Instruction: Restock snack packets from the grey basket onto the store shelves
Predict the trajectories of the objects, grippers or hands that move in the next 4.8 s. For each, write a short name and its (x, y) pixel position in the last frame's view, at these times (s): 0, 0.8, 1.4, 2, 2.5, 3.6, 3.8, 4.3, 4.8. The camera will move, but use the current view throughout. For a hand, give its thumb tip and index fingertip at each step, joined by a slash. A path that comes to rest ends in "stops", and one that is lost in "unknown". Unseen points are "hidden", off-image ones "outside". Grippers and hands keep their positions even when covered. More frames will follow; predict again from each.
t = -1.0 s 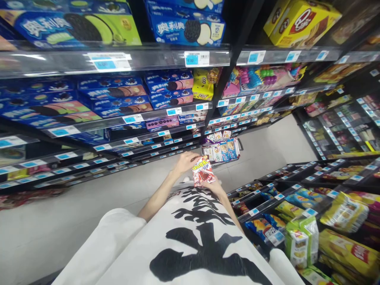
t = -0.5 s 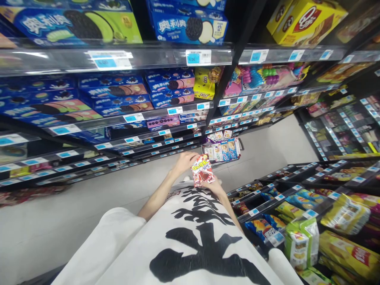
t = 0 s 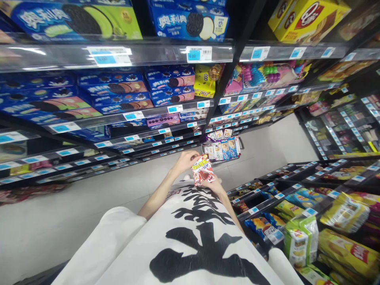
left hand: (199, 157)/(200, 158) (199, 157)/(200, 158) (200, 161)/(198, 154) (199, 158)/(196, 153) (199, 160)/(198, 152) (195, 152)/(195, 151) stops
right hand: (200, 182)/(200, 176) (200, 181)/(203, 178) (204, 183)/(202, 187) (200, 183)/(201, 188) (201, 181)/(200, 187) (200, 180)/(201, 181) (202, 177)/(203, 175) (200, 178)/(199, 179) (199, 179)/(199, 180)

